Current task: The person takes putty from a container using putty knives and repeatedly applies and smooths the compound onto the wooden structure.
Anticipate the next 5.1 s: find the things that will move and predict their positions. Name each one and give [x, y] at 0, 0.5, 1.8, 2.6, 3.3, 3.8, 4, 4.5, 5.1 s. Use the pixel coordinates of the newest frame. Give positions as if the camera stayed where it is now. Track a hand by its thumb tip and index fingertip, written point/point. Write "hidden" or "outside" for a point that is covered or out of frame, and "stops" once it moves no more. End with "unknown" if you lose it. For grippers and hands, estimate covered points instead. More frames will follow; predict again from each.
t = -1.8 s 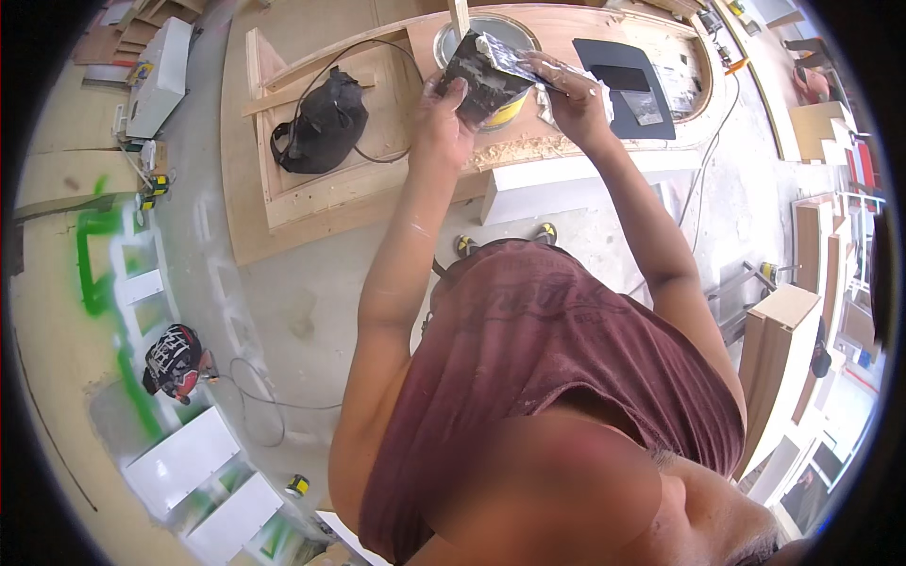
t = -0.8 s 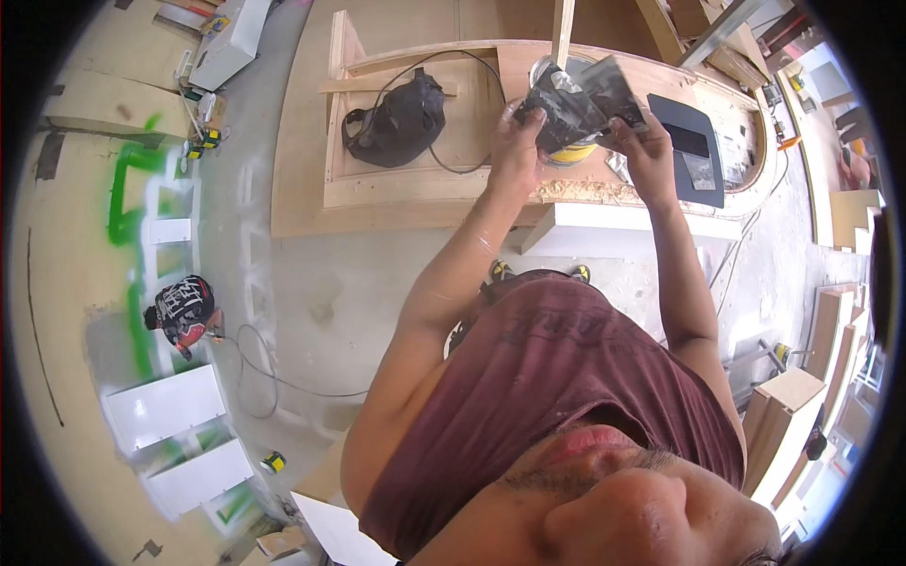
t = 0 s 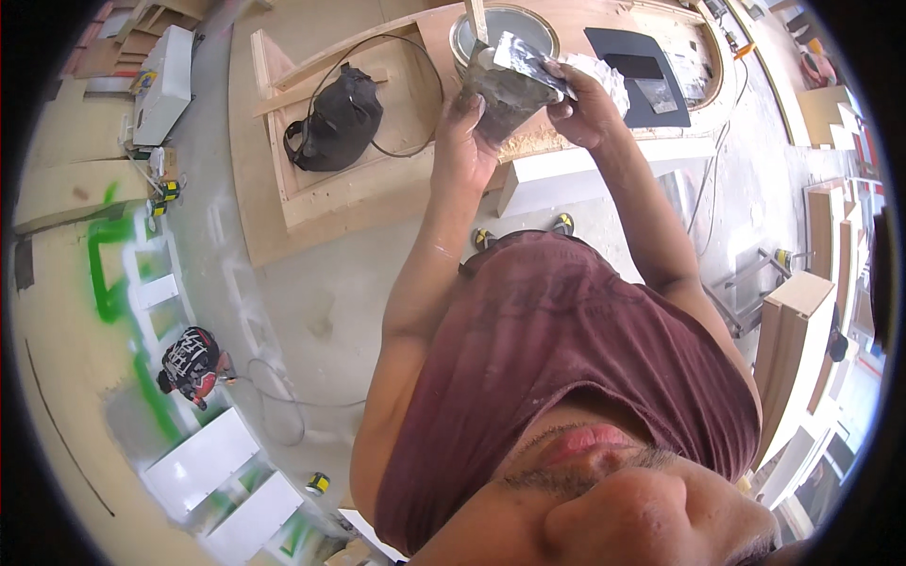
dark wide putty blade with a blob of white putty: [505, 91] [503, 110] [468, 279] [451, 277] [469, 257] [470, 254] [467, 268] [456, 286] [465, 277]
gray metal putty spreader blade: [532, 64] [566, 107] hidden hidden hidden hidden hidden hidden hidden
left hand: [480, 98]/[479, 82] [475, 108]/[467, 94] [456, 292]/[447, 275] [439, 292]/[435, 279] [457, 269]/[452, 256] [458, 265]/[451, 254] [454, 281]/[448, 271] [442, 299]/[436, 289] [449, 294]/[444, 282]
right hand: [552, 62]/[541, 66] [563, 102]/[551, 83] [561, 141]/[561, 136] [710, 133]/[710, 130] [716, 150]/[717, 148] [712, 147]/[711, 142] [632, 141]/[630, 139] [694, 145]/[691, 137] [545, 162]/[540, 155]

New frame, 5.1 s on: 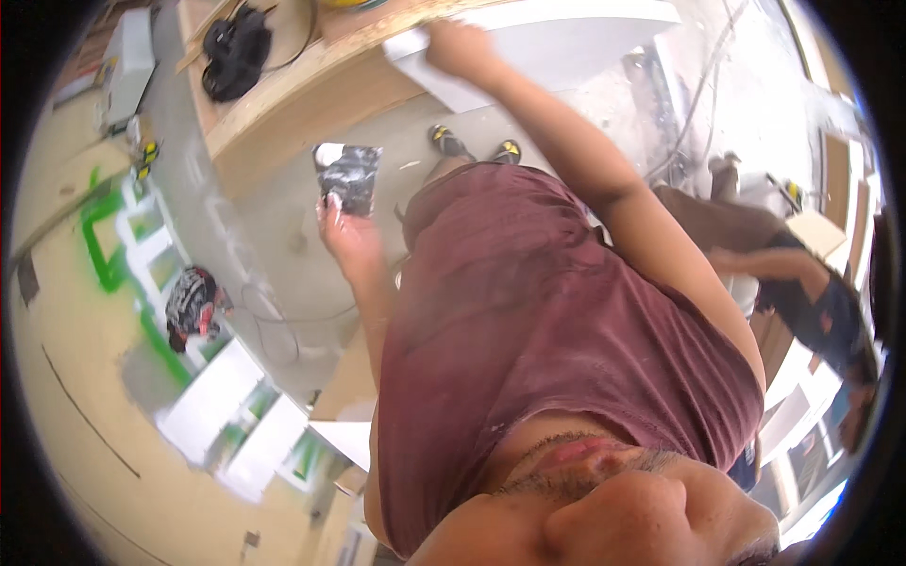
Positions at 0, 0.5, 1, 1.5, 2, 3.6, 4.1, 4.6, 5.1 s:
dark wide putty blade with a blob of white putty: [347, 178] [348, 168] [347, 148] [348, 127] [346, 126] [334, 146] [339, 138] [339, 136] [375, 118]
gray metal putty spreader blade: hidden [453, 34] [499, 97] [530, 73] [530, 55] [528, 76] [500, 132] [434, 113] [444, 112]
left hand: [328, 198]/[327, 187] [327, 186]/[325, 175] [323, 162]/[320, 149] [323, 136]/[325, 121] [323, 135]/[323, 121] [313, 155]/[313, 141] [316, 145]/[317, 132] [316, 143]/[317, 130] [349, 127]/[356, 115]
right hand: [433, 44]/[431, 38] [449, 52]/[449, 43] [496, 91]/[503, 81] [530, 82]/[545, 66] [539, 52]/[531, 49] [530, 64]/[536, 54] [506, 117]/[522, 108] [442, 123]/[436, 107] [453, 111]/[461, 96]

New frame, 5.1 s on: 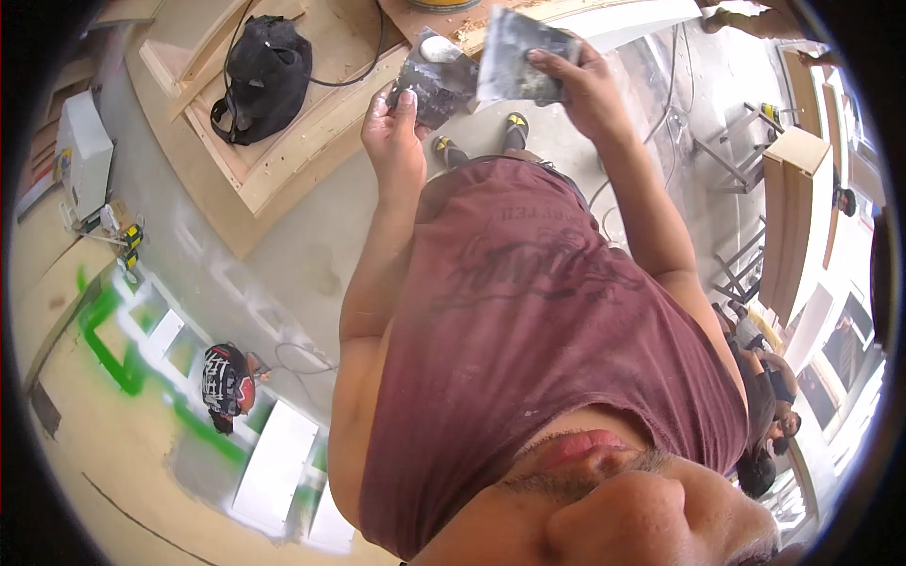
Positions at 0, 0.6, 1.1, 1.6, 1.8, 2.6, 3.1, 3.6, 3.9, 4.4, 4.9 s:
dark wide putty blade with a blob of white putty: [435, 79] [440, 121] [491, 97] [494, 99] [499, 100] [495, 99] stops
gray metal putty spreader blade: [522, 58] [542, 36] [536, 59] [532, 47] [528, 48] [528, 48] [521, 51] [563, 46] [557, 32] [529, 48] [500, 66]
left hand: [406, 93]/[406, 81] [410, 127]/[417, 113] [466, 87]/[483, 74] [473, 96]/[489, 81] [481, 98]/[496, 85] [475, 93]/[490, 79] [472, 91]/[488, 78] [473, 92]/[489, 79] [469, 88]/[488, 77] [469, 87]/[489, 77] [468, 90]/[482, 82]
right hand: [539, 54]/[534, 41] [558, 46]/[544, 28] [554, 60]/[519, 51] [556, 57]/[520, 45] [555, 56]/[520, 44] [552, 62]/[522, 50] [542, 59]/[509, 44] [580, 61]/[548, 44] [575, 51]/[550, 32] [603, 37]/[590, 22] [514, 84]/[502, 61]

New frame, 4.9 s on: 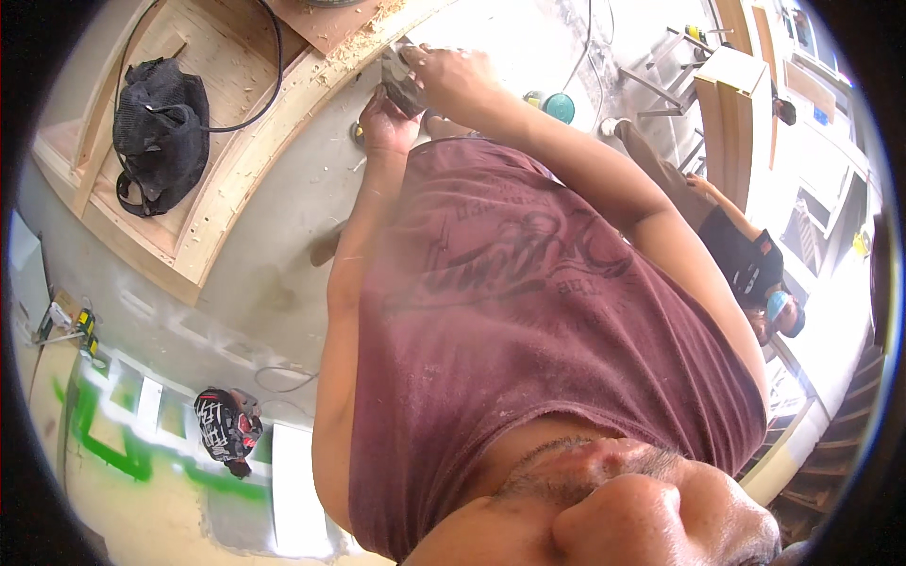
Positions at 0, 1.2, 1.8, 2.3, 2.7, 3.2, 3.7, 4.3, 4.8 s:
dark wide putty blade with a blob of white putty: [402, 83] [390, 95] [393, 82] [456, 58] [458, 49] [464, 41] [413, 103] [402, 95] [399, 89]
gray metal putty spreader blade: [412, 55] [530, 14] [514, 56] [519, 52] [514, 54] [525, 57] outside outside hidden
left hand: [378, 84]/[391, 69] [369, 83]/[383, 64] [370, 88]/[373, 79] [418, 52]/[420, 42] [412, 50]/[413, 44] [430, 47]/[439, 36] [387, 90]/[400, 78] [384, 80]/[393, 64] [380, 81]/[391, 63]
right hand: [432, 72]/[413, 48] [533, 17]/[536, 8] [514, 64]/[514, 46] [523, 67]/[517, 41] [528, 70]/[521, 45] [527, 50]/[521, 36] outside outside outside

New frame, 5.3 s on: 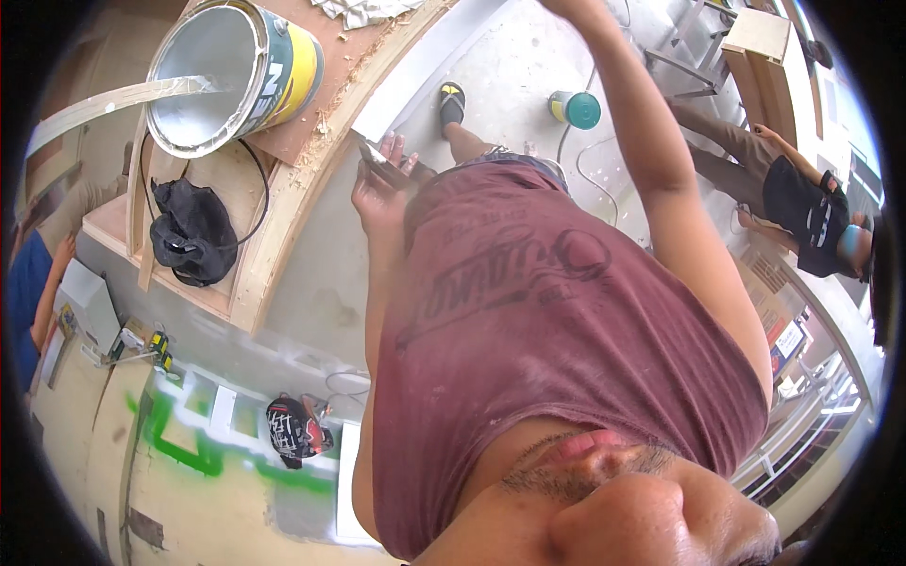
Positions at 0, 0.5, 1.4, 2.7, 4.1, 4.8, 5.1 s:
dark wide putty blade with a blob of white putty: [382, 166] [377, 169] [374, 174] [417, 77] [458, 44] [395, 120] [390, 123]
gray metal putty spreader blade: hidden hidden hidden [499, 9] [510, 39] outside hidden
left hand: [358, 161]/[370, 139] [353, 165]/[366, 141] [352, 167]/[363, 144] [379, 88]/[379, 77] [429, 48]/[427, 50] [344, 128]/[346, 125] [336, 136]/[339, 133]
right hand: outside [455, 33]/[452, 28] outside [519, 11]/outside [507, 34]/[502, 21] outside outside

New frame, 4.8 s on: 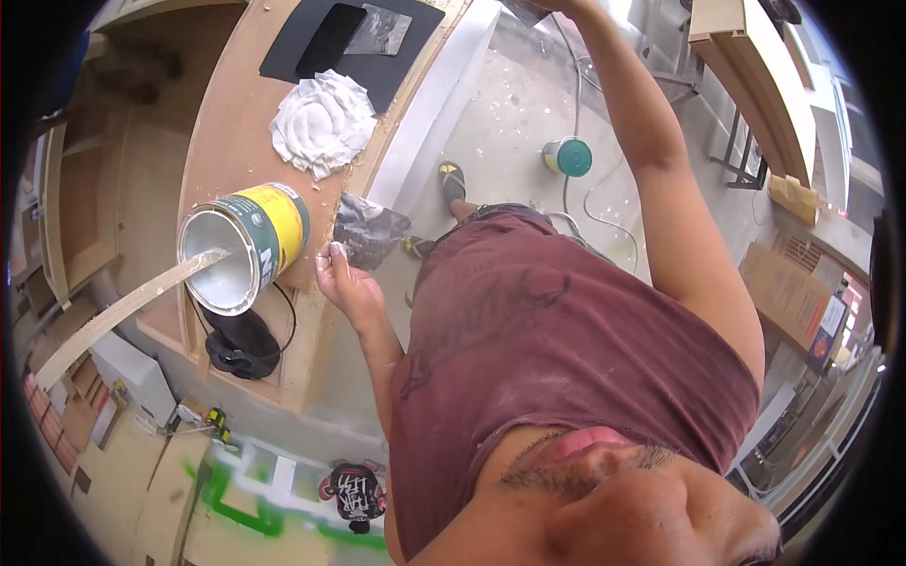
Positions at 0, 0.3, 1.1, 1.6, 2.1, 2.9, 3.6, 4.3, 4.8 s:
dark wide putty blade with a blob of white putty: [368, 231] [366, 233] [368, 226] [367, 231] [370, 230] [371, 241] [364, 242] [369, 266] [364, 305]
gray metal putty spreader blade: [525, 10] hidden hidden hidden hidden hidden hidden [454, 96] [412, 178]
left hand: [332, 245]/[334, 241] [329, 251]/[331, 247] [332, 242]/[334, 238] [332, 245]/[334, 240] [333, 247]/[332, 242] [337, 257]/[336, 250] [327, 249]/[325, 243] [334, 270]/[333, 261] [332, 313]/[333, 306]
right hand: outside [496, 4]/[496, 2] [493, 3]/[496, 2] [485, 26]/[483, 24] [492, 13]/[480, 8] [466, 53]/[464, 51] [524, 27]/[521, 15] [456, 107]/[455, 90] [415, 188]/[411, 173]

